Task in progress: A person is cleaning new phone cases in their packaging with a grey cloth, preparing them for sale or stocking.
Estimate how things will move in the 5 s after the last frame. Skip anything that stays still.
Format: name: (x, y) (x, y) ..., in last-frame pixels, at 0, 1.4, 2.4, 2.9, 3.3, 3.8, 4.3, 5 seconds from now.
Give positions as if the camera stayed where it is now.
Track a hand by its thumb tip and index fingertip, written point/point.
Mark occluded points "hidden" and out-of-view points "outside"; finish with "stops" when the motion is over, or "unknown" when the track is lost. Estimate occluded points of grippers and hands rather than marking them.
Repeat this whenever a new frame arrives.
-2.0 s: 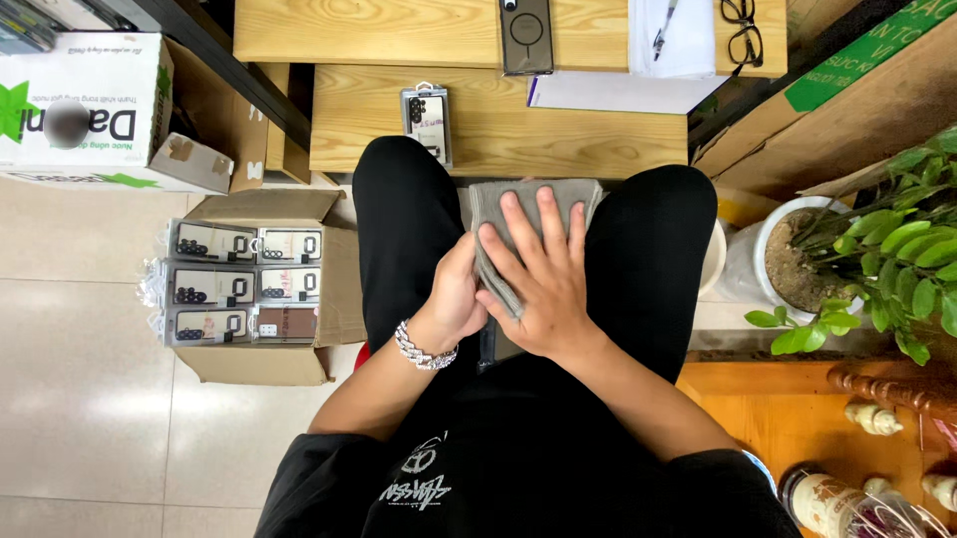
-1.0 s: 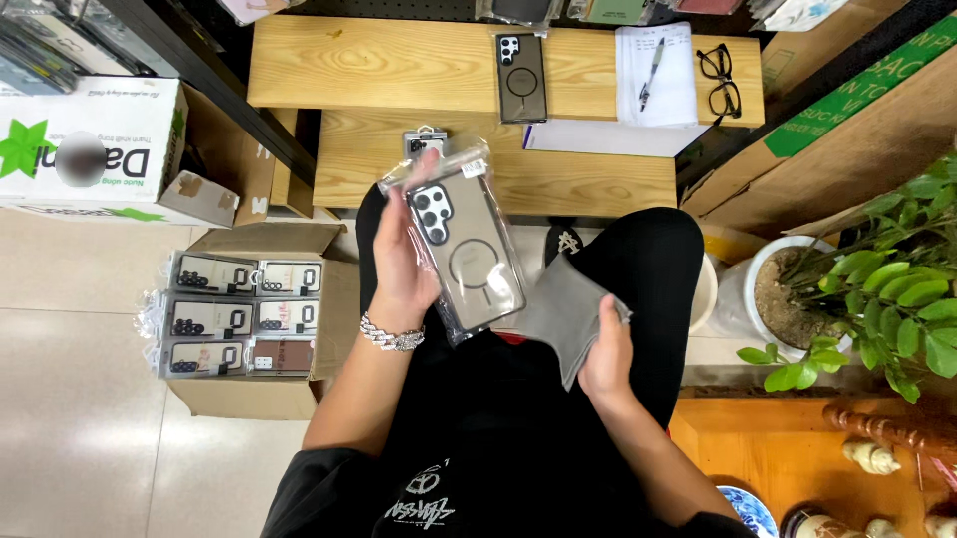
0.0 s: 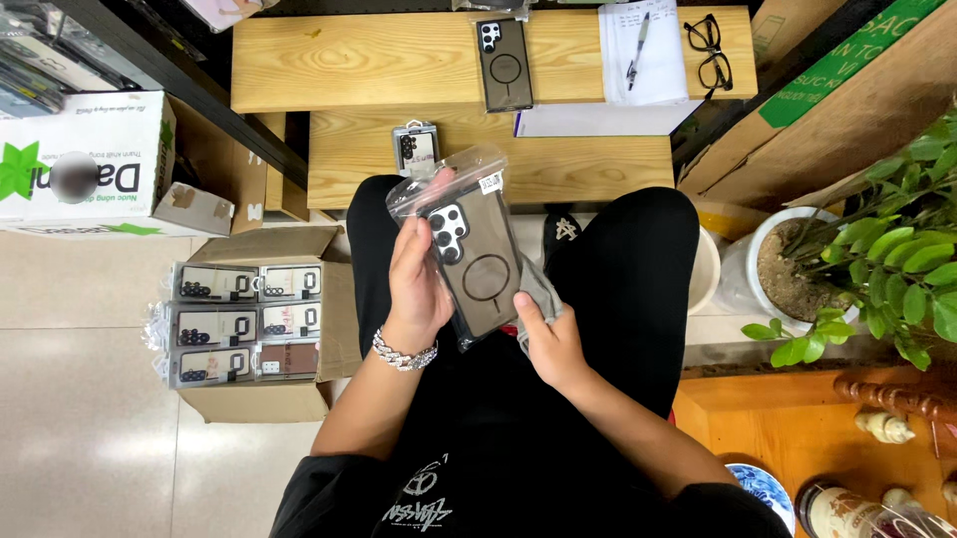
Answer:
grey cleaning cloth: (538, 296) (492, 305) (498, 293) (516, 314) (576, 244) (542, 190) (583, 133) (590, 92)
dark ring phone case in clear plastic bag: (473, 257) (466, 232) (477, 217) (447, 210) (491, 263) (487, 254) (436, 176) (513, 79)
left hand: (422, 221)/(437, 180) (440, 218)/(432, 166) (441, 198)/(445, 152) (403, 183)/(403, 144) (487, 240)/(492, 208) (478, 223)/(490, 182) (437, 139)/(455, 136) (492, 52)/(477, 47)
right hand: (519, 289)/(509, 293) (467, 374)/(446, 325) (464, 368)/(444, 306) (549, 337)/(498, 293) (624, 308)/(554, 217) (556, 182)/(552, 219) (629, 95)/(612, 111) (641, 47)/(618, 61)

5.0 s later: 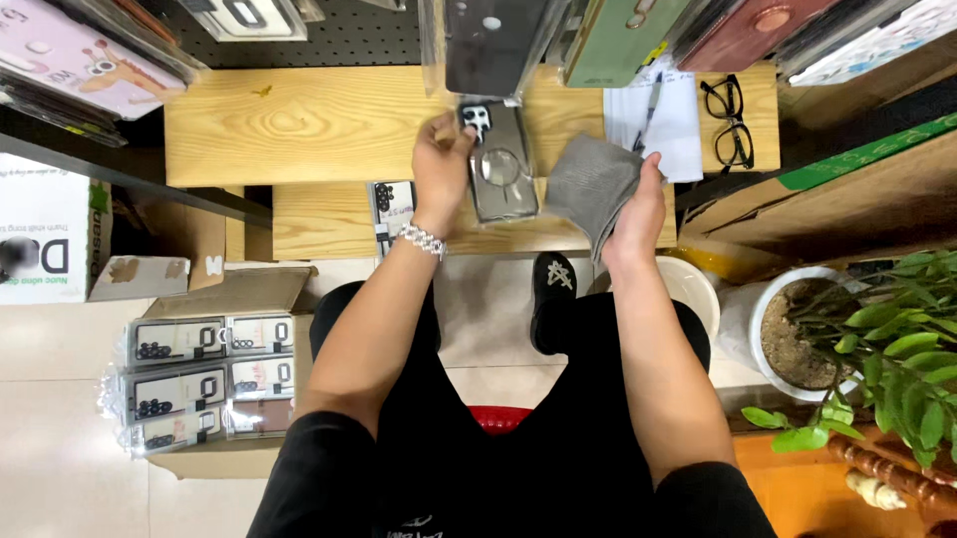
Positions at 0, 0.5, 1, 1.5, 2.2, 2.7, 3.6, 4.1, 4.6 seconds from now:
grey cleaning cloth: (589, 188) (539, 219) (560, 211) (594, 198) (570, 182) (584, 267) (587, 450) (585, 442) outside
dark ring phone case in clear plastic bag: (498, 160) (489, 143) stops
phone case in white retail box with hang tab: (393, 218) (393, 218) (393, 218) (393, 218) (401, 210) (523, 277) (499, 522) (459, 508) (494, 523)
left hand: (474, 129)/(456, 117) (480, 130)/(455, 105) (489, 210)/(492, 146) (532, 246)/(521, 231) (403, 229)/(382, 201) (562, 336)/(487, 268) (424, 464)/(537, 475) (359, 446)/(487, 408) (452, 476)/(525, 449)
right hand: (652, 150)/(623, 151) (558, 158)/(561, 187) (596, 147)/(592, 164) (656, 160)/(618, 156) (619, 136)/(598, 137) (604, 235)/(606, 234) (587, 452)/(560, 464) (624, 464)/(613, 419) outside

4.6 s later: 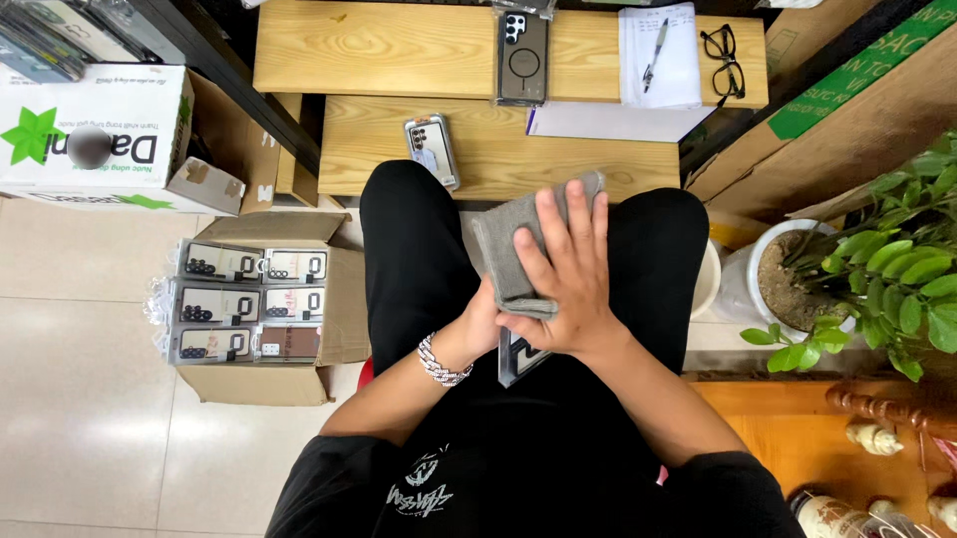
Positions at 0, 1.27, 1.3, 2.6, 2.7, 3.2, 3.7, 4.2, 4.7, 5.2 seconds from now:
grey cleaning cloth: (531, 242) (562, 299) (569, 291) (585, 272) (588, 265) (598, 264) (609, 271) (610, 279) (591, 279) (597, 264)
phone case in white retail box with hang tab: (519, 299) (534, 238) (539, 247) (536, 243) (537, 243) (549, 253) (546, 274) (549, 277) (542, 251) (536, 248)
left hand: (486, 259)/(546, 253) (551, 320)/(529, 198) (556, 330)/(532, 204) (556, 303)/(536, 212) (557, 302)/(532, 207) (567, 313)/(547, 216) (556, 333)/(548, 242) (559, 330)/(545, 245) (557, 299)/(536, 221) (553, 299)/(538, 215)
right hand: (492, 323)/(513, 231) (590, 339)/(560, 246) (593, 334)/(565, 244) (618, 272)/(563, 217) (632, 268)/(571, 213) (645, 278)/(587, 207) (683, 279)/(613, 198) (652, 301)/(595, 215) (613, 305)/(577, 221) (629, 276)/(598, 205)

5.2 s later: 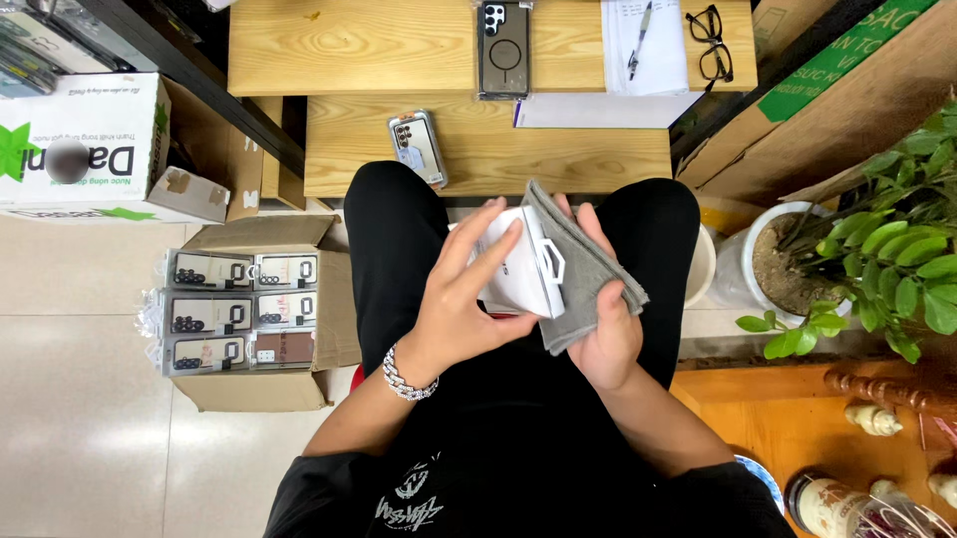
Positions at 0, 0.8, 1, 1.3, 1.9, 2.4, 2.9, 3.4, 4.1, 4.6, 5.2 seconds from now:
grey cleaning cloth: (583, 272) (591, 283) (612, 265) (586, 281) (585, 267) (573, 277) (560, 279) (557, 267) (536, 277) (578, 272) (570, 269)
phone case in white retail box with hang tab: (516, 265) (514, 291) (511, 283) (519, 316) (525, 284) (501, 256) (475, 249) (458, 246) (444, 241) (484, 250) (498, 262)
left hand: (541, 307)/(520, 225) (540, 350)/(519, 237) (535, 352)/(516, 231) (539, 372)/(534, 262) (557, 341)/(528, 238) (539, 291)/(512, 225) (520, 273)/(496, 222) (519, 255)/(489, 209) (511, 248)/(481, 201) (539, 278)/(492, 211) (547, 295)/(522, 239)
right hand: (616, 286)/(583, 210) (655, 292)/(605, 199) (690, 262)/(628, 181) (652, 287)/(587, 192) (608, 283)/(593, 199) (610, 266)/(580, 197) (582, 276)/(552, 216) (563, 263)/(534, 229) (535, 297)/(524, 257) (626, 254)/(578, 236) (587, 277)/(556, 217)

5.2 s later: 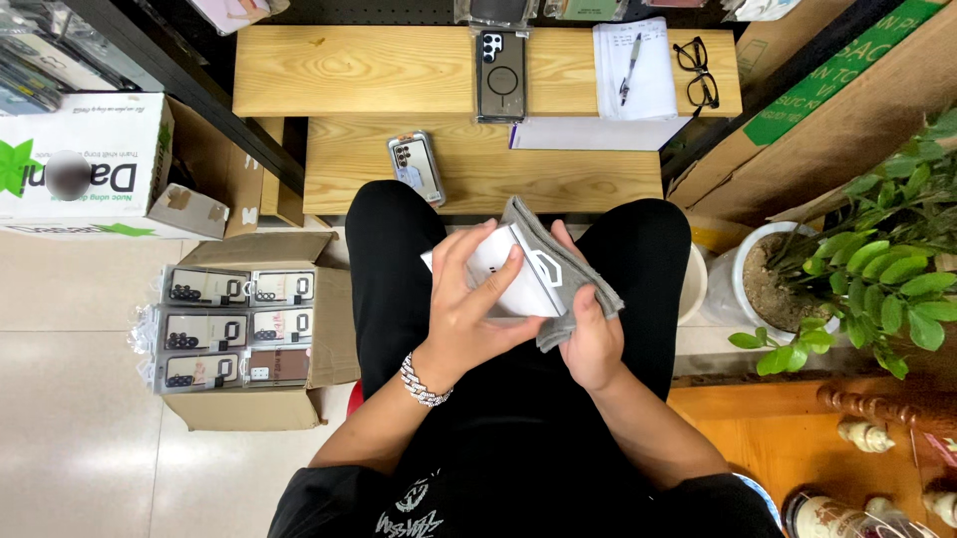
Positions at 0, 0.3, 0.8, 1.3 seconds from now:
grey cleaning cloth: (570, 279) (566, 290) (523, 255) (544, 306)
phone case in white retail box with hang tab: (499, 272) (460, 252) (451, 280) (441, 259)
left hand: (546, 306)/(524, 250) (511, 278)/(493, 214) (525, 298)/(494, 260) (515, 276)/(467, 230)
right hand: (587, 287)/(555, 229) (596, 272)/(561, 248) (518, 304)/(511, 246) (568, 322)/(529, 280)

